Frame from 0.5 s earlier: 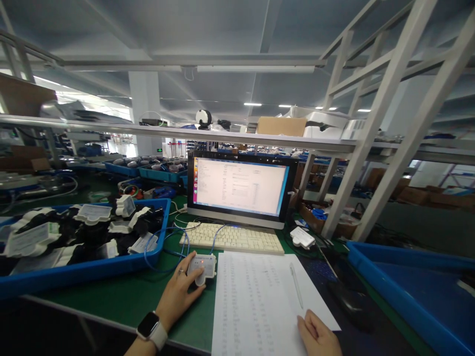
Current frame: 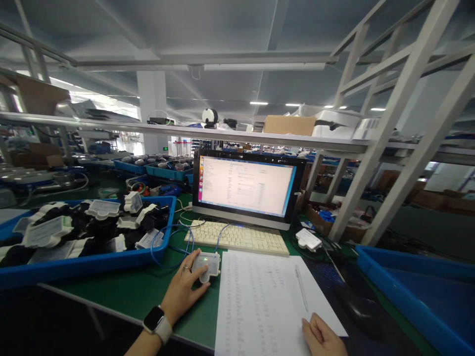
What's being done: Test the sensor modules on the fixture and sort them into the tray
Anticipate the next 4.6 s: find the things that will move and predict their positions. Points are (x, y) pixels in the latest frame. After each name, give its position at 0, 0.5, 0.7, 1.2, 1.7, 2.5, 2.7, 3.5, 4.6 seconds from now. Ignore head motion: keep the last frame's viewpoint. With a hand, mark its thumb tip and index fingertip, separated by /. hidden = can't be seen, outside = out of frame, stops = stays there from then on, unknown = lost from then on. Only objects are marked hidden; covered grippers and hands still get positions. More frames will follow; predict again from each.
blue cabled test probe: (188, 251) (188, 251) (186, 262) (185, 257) (201, 250) (199, 253) stops
left hand: (204, 281)/(207, 266) (185, 265)/(186, 252) (186, 271)/(186, 260) (185, 263)/(188, 255) (201, 255)/(201, 246) (200, 260)/(197, 251) stops

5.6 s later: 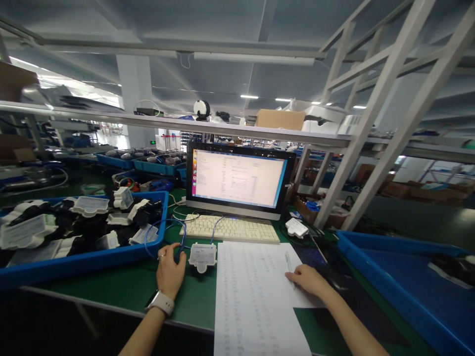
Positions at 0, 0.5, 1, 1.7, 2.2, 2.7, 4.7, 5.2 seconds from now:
blue cabled test probe: (179, 253) (187, 258) stops
white pen: (289, 265) (302, 258) (289, 269) (288, 269) (289, 269) (289, 270) (311, 272) (310, 271)
left hand: (181, 251)/(179, 245) (206, 272)/(207, 274) unknown
right hand: (287, 273)/(296, 280) (284, 260)/(286, 263) (272, 267)/(277, 272) (275, 269)/(280, 277) (276, 269)/(281, 277) (276, 269)/(282, 277) (287, 261)/(295, 272) (287, 261)/(294, 273)

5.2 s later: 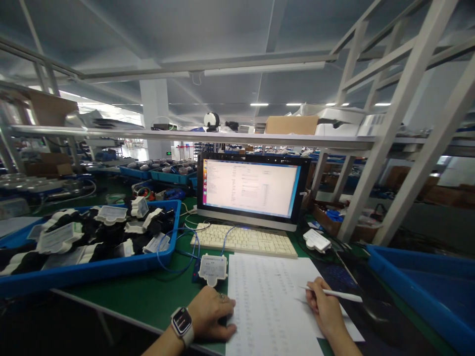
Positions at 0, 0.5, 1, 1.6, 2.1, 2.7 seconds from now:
white pen: (335, 294) (334, 293) (325, 295) (320, 291) (323, 292) (336, 290)
right hand: (307, 280)/(316, 294) (306, 280)/(316, 294) (304, 288)/(310, 298) (301, 289)/(308, 300) (302, 289)/(310, 299) (310, 283)/(314, 294)

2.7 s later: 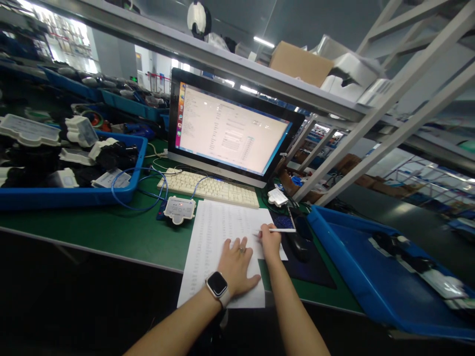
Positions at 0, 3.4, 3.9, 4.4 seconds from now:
black sensor module with clear lid: (382, 244) hidden (386, 249) (303, 211)
white pen: (278, 230) (269, 236) stops

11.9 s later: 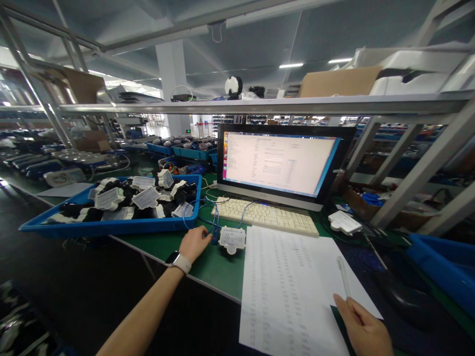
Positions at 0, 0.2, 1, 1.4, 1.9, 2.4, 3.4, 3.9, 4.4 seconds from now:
blue cabled test probe: (215, 235) (215, 233) (212, 224) (224, 217) (227, 223) (225, 227) (224, 230) stops
black computer mouse: (401, 295) (401, 295) (401, 295) (401, 295) (401, 295) (401, 295) (388, 290) stops
left hand: (210, 234)/(208, 237) (216, 239)/(214, 233) (213, 226)/(215, 222) (225, 220)/(224, 213) (226, 228)/(226, 217) (225, 234)/(224, 225) (223, 237)/(227, 228) stops
right hand: (333, 297)/(351, 323) (334, 298)/(355, 324) (334, 296)/(356, 323) (333, 296)/(355, 322) (335, 295)/(358, 323) (408, 290)/(412, 291) (381, 288)/(376, 272) stops

